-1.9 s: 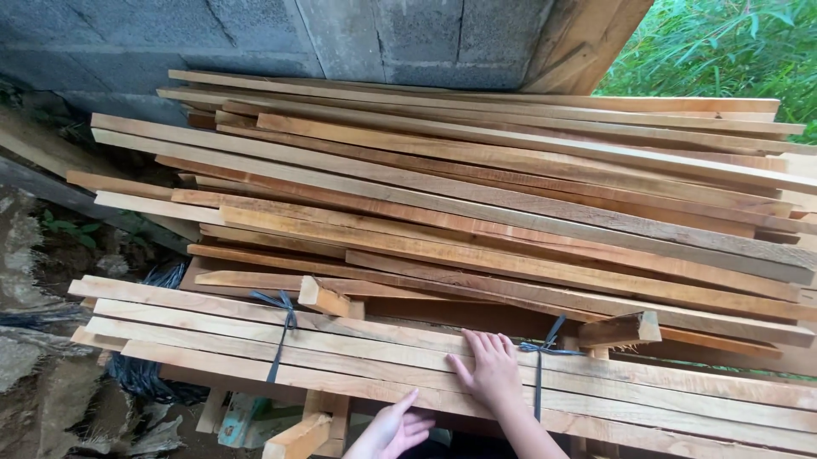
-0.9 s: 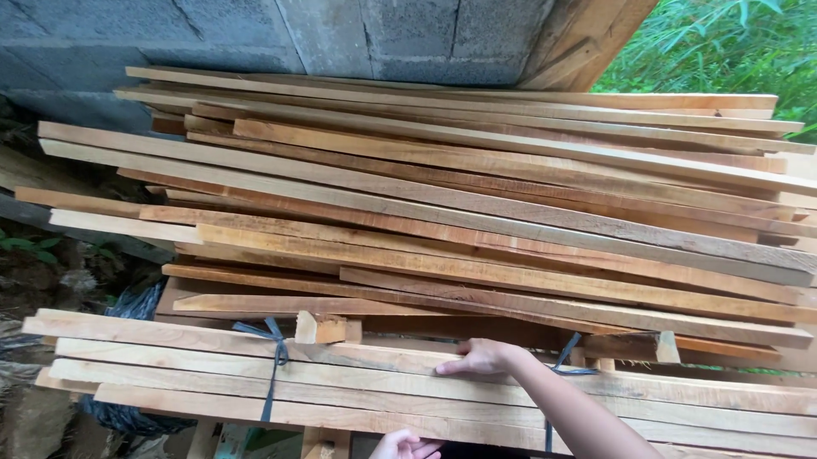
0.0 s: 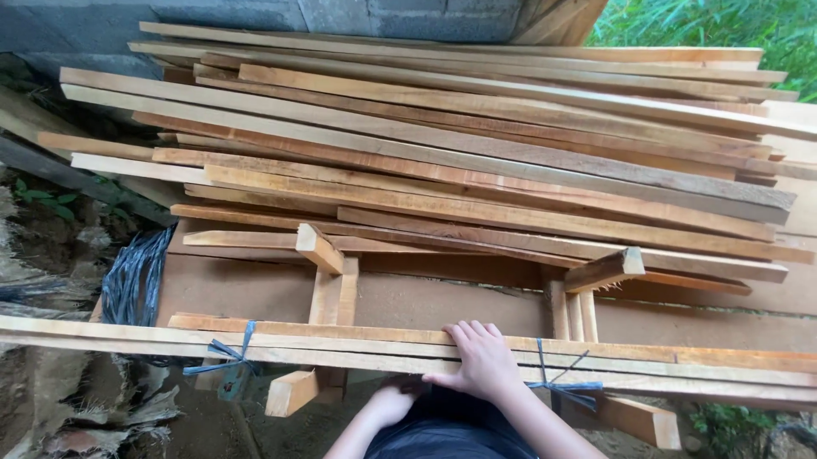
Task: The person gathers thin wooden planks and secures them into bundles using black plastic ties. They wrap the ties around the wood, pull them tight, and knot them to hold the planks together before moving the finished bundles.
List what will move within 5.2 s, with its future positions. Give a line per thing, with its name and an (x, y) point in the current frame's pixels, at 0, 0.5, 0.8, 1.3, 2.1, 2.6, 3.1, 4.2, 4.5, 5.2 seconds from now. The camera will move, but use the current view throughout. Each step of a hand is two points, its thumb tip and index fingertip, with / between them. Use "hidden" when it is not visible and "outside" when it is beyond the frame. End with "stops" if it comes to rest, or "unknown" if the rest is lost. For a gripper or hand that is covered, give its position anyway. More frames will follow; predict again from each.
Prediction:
tied bundle of wooden planks: (402, 357) (438, 357) (453, 357) (472, 362) (460, 357) (453, 370) (448, 375) (438, 373) (416, 374) (387, 375)
left hand: (417, 389)/(420, 380) (530, 346)/(532, 354) (602, 356)/(578, 346) (613, 340)/(572, 346) (590, 327)/(560, 329) (590, 335)/(560, 342) (512, 406)/(518, 341) (499, 401)/(510, 347) (413, 396)/(413, 328) (401, 387)/(389, 339)
right hand: (424, 381)/(448, 329) (527, 382)/(515, 376) (576, 391)/(547, 396) (608, 357)/(581, 350) (612, 359)/(580, 346) (598, 371)/(576, 362) (544, 412)/(560, 350) (523, 401)/(534, 353) (442, 404)/(460, 338) (401, 398)/(417, 342)

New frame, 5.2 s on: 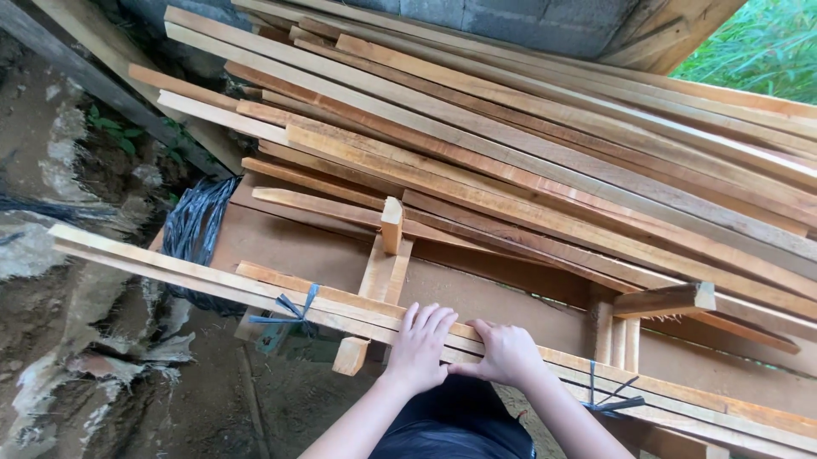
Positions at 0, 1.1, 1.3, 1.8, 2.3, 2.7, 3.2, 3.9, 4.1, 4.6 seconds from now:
tied bundle of wooden planks: (447, 347) (374, 339) (366, 344) (391, 353) (428, 344) (440, 348) (453, 352) (446, 316) (453, 312) (448, 309)
left hand: (452, 364)/(452, 315) (242, 313)/(283, 306) (243, 316)/(283, 308) (281, 336)/(302, 330) (419, 369)/(412, 361) (429, 334)/(440, 341) (425, 347)/(438, 349) (440, 313)/(442, 324) stops
right hand: (453, 373)/(473, 326) (291, 292)/(306, 291) (295, 288)/(305, 301) (320, 276)/(317, 287) (468, 317)/(473, 322) (460, 323)/(468, 336) (460, 319)/(462, 354) (469, 298)/(488, 297) (468, 298)/(495, 295) (579, 364)/(543, 369)

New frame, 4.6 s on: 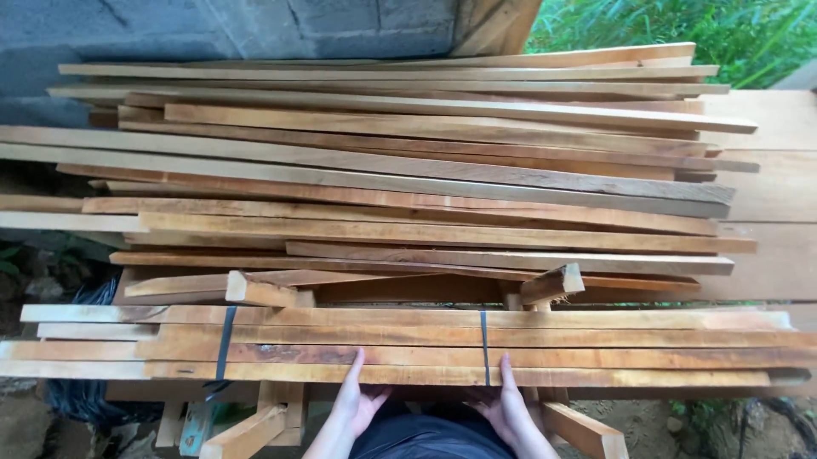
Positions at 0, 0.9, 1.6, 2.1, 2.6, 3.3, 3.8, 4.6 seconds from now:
tied bundle of wooden planks: (370, 347) (377, 336) (375, 339) (369, 342) (366, 343) (364, 365) (365, 379) (393, 392)
left hand: (358, 352)/(369, 360) (462, 376)/(473, 319) (400, 351)/(404, 347) (292, 358)/(314, 361) (292, 360)/(330, 372) (362, 404)/(365, 386) (385, 403)/(383, 397) (578, 367)/(556, 368)
right hand: (504, 360)/(481, 370) (559, 344)/(530, 341) (449, 368)/(435, 393) (355, 317)/(399, 318) (360, 312)/(389, 310) (382, 381)/(424, 341) (394, 409)/(422, 357) (574, 383)/(548, 373)

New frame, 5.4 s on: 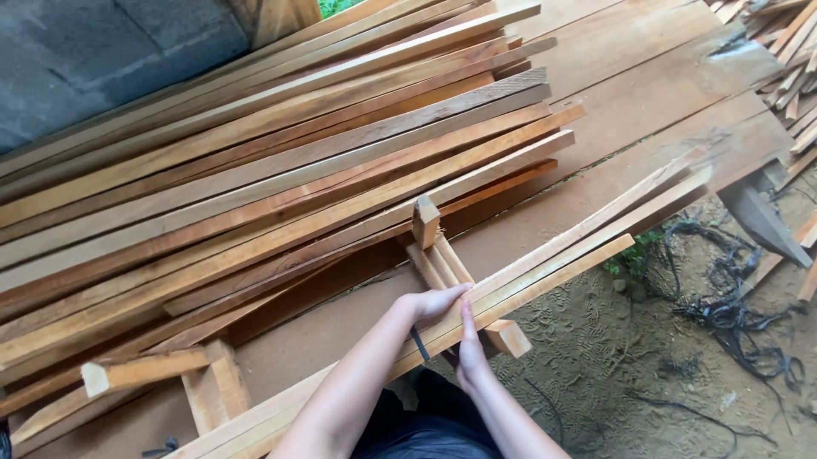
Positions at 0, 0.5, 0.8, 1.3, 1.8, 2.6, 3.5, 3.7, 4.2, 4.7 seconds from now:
tied bundle of wooden planks: (319, 402) (289, 416) (277, 425) (255, 437) outside outside (308, 413) (300, 418) (282, 409) (266, 401)
left hand: (470, 284)/(463, 294) (358, 408)/(326, 357) (316, 426)/(303, 380) (315, 434)/(282, 388) outside outside outside (288, 423)/(311, 421) (287, 408)/(310, 410) (277, 400)/(297, 391)
right hand: (471, 305)/(461, 305) (370, 398)/(377, 342) (356, 412)/(352, 364) (301, 433)/(313, 380) outside outside (294, 365)/(328, 370) (307, 385)/(349, 379) (287, 373)/(325, 380) (262, 378)/(309, 340)

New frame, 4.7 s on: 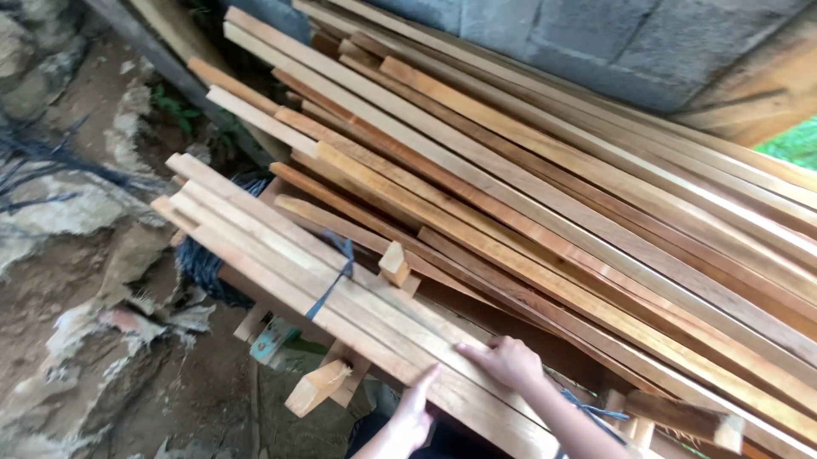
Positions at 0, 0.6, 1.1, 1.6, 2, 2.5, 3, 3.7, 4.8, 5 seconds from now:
tied bundle of wooden planks: (434, 360) (442, 353) (445, 351) (454, 338) (468, 347) (477, 354) (473, 353) (471, 348) (441, 333) (434, 333)
left hand: (439, 368)/(440, 369) (411, 346)/(406, 350) (403, 319)/(409, 324) (412, 312)/(404, 328) (610, 409)/(605, 379) (649, 406)/(584, 390) (653, 404)/(622, 370) (471, 398)/(506, 373) unknown
right hand: (459, 350)/(492, 355) (535, 444)/(516, 457) (590, 456)/(569, 440) (604, 431)/(576, 425) outside/(596, 433) outside/(604, 457) outside/(607, 444) (524, 339)/(544, 340) (425, 327)/(427, 325) (341, 294)/(347, 275)

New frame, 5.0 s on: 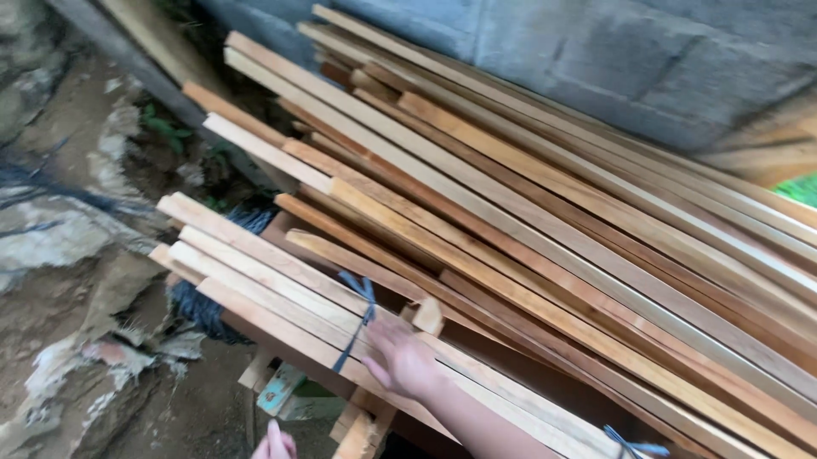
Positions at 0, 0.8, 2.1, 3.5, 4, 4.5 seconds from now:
tied bundle of wooden planks: (472, 402) (393, 380) (473, 394) (476, 410) outside outside
left hand: (288, 438)/(293, 426) (272, 336)/(287, 349) (429, 452)/(426, 444) (438, 430)/(430, 418) outside outside
right hand: (366, 359)/(370, 335) (294, 319)/(335, 304) (569, 432)/(575, 402) (565, 444)/(567, 404) outside outside

